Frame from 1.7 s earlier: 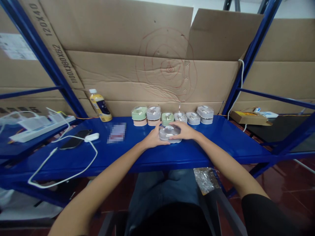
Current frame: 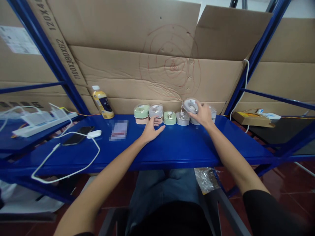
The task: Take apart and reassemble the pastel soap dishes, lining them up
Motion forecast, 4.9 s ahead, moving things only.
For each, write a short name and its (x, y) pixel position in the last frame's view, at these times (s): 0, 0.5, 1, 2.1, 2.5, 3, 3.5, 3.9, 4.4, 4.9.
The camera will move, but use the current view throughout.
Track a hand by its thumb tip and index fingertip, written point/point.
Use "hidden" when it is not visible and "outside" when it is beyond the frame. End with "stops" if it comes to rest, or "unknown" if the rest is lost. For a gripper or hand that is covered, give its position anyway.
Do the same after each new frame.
grey soap dish: (191, 107) (193, 111) (196, 112) stops
grey soap dish: (183, 119) (183, 119) (181, 121) (171, 128) (168, 121) (174, 133) (173, 134) (178, 133) (183, 126) (183, 122)
clear soap dish lid: hidden hidden (181, 118) (183, 118) (186, 112) (174, 129) (173, 131) (178, 130) (184, 123) hidden
left hand: (165, 127)/(159, 117) (165, 129)/(161, 120) (164, 128)/(162, 121) (168, 131)/(170, 131) (163, 125)/(164, 125) (172, 142)/(168, 120) (172, 144)/(169, 122) (167, 133)/(165, 122) (166, 131)/(165, 124) (166, 131)/(165, 124)
right hand: (188, 113)/(195, 102) (190, 113)/(199, 106) (176, 127)/(181, 120) (178, 124)/(180, 113) (182, 118)/(184, 107) (178, 140)/(170, 124) (176, 143)/(166, 128) (180, 142)/(175, 124) (183, 131)/(182, 122) (173, 124)/(172, 114)

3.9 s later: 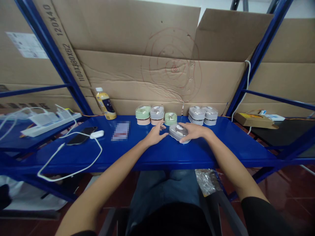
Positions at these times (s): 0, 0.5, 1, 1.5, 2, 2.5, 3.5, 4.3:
grey soap dish: (179, 134) (185, 127) (184, 123) (183, 118) stops
green soap dish: (171, 119) (171, 119) (170, 119) (173, 131) (171, 135) (162, 118) (171, 132) (177, 131)
clear soap dish lid: (179, 131) (185, 124) hidden hidden hidden hidden hidden hidden
clear soap dish lid: hidden hidden (171, 116) (174, 127) (182, 119) (188, 114) (172, 129) (177, 128)
left hand: (169, 134)/(167, 123) (168, 132)/(166, 125) (168, 132)/(166, 125) (170, 133)/(165, 120) (171, 142)/(173, 129) (159, 122)/(160, 122) (173, 139)/(167, 121) (164, 129)/(163, 123)
right hand: (181, 143)/(177, 124) (184, 132)/(184, 123) (174, 125)/(174, 114) (167, 130)/(176, 122) (180, 126)/(180, 115) (184, 117)/(185, 110) (171, 139)/(165, 124) (181, 142)/(176, 125)

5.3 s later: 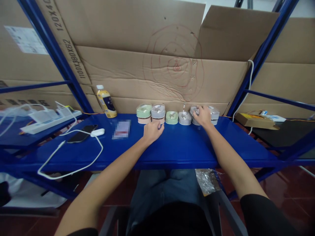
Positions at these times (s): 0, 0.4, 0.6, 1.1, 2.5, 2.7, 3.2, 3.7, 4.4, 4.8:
grey soap dish: (158, 111) (158, 111) (158, 111) (162, 109) (169, 127) (169, 129) (161, 117) (170, 130) stops
clear soap dish lid: hidden hidden hidden hidden (174, 129) (187, 120) (193, 123) (174, 128) stops
left hand: (162, 125)/(160, 129) (165, 115)/(159, 106) (165, 116)/(159, 107) (164, 115)/(160, 106) (169, 143)/(167, 126) (169, 142)/(170, 135) (158, 126)/(159, 124) (170, 142)/(167, 124) stops
right hand: (194, 111)/(196, 109) (212, 110)/(219, 110) (215, 110)/(220, 111) (216, 108)/(220, 109) (174, 133)/(174, 124) (183, 123)/(183, 122) (187, 120)/(187, 124) (175, 137)/(174, 122) (171, 140)/(170, 123) (171, 140)/(171, 124)

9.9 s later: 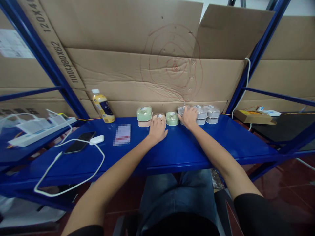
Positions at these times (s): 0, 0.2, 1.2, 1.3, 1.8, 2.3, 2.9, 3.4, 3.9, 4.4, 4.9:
pink soap dish: (158, 119) (157, 124) (173, 136) (173, 136) (167, 121) (174, 135) (175, 134) (175, 136) (175, 120) (168, 113) (169, 113)
clear soap dish lid: hidden hidden (182, 122) (187, 118) (191, 112) (177, 129) (175, 131) (175, 133) (176, 117) hidden hidden
left hand: (167, 130)/(165, 121) (168, 133)/(163, 124) (172, 144)/(172, 127) (173, 144)/(175, 135) (163, 126)/(165, 127) (173, 143)/(169, 127) (175, 144)/(169, 121) (174, 146)/(171, 123) (164, 129)/(160, 118) (153, 116)/(140, 107) (153, 115)/(141, 104)
right hand: (177, 113)/(185, 107) (175, 111)/(184, 107) (178, 128)/(178, 119) (181, 122)/(182, 116) (190, 113)/(188, 110) (179, 138)/(175, 123) (175, 142)/(171, 126) (177, 145)/(170, 127) (176, 127)/(179, 113) (162, 113)/(172, 107) (165, 108)/(174, 108)

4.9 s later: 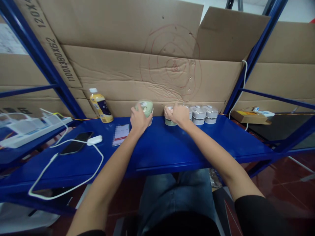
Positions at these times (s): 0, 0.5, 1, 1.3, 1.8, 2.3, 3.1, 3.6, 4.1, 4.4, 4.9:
green soap dish: (146, 108) (172, 136) (172, 136) (164, 120) (172, 136) (172, 137) (161, 126) (160, 119) stops
pink soap dish: (150, 122) (150, 122) (150, 122) (150, 122) (150, 122) (150, 122) (150, 122) (151, 118) (198, 138) (196, 136) (190, 124)
clear soap dish lid: hidden (172, 133) (188, 118) (190, 116) (181, 126) (172, 133) (159, 123) hidden hidden hidden hidden
clear soap dish lid: hidden hidden hidden hidden hidden hidden hidden hidden (172, 136) (175, 131) (189, 116)
left hand: (152, 115)/(141, 104) (168, 146)/(172, 126) (171, 144)/(172, 138) (161, 125)/(162, 125) (171, 144)/(171, 131) (174, 148)/(167, 123) (159, 133)/(157, 126) (159, 127)/(149, 117) (172, 149)/(171, 138) (175, 144)/(172, 125) (168, 129)/(169, 127)
right hand: (165, 108)/(174, 108) (172, 146)/(167, 128) (185, 120)/(186, 115) (187, 117)/(187, 114) (180, 136)/(176, 120) (172, 146)/(165, 129) (174, 133)/(174, 123) (174, 132)/(174, 126) (173, 149)/(167, 128) (175, 139)/(173, 127) (187, 118)/(188, 114)

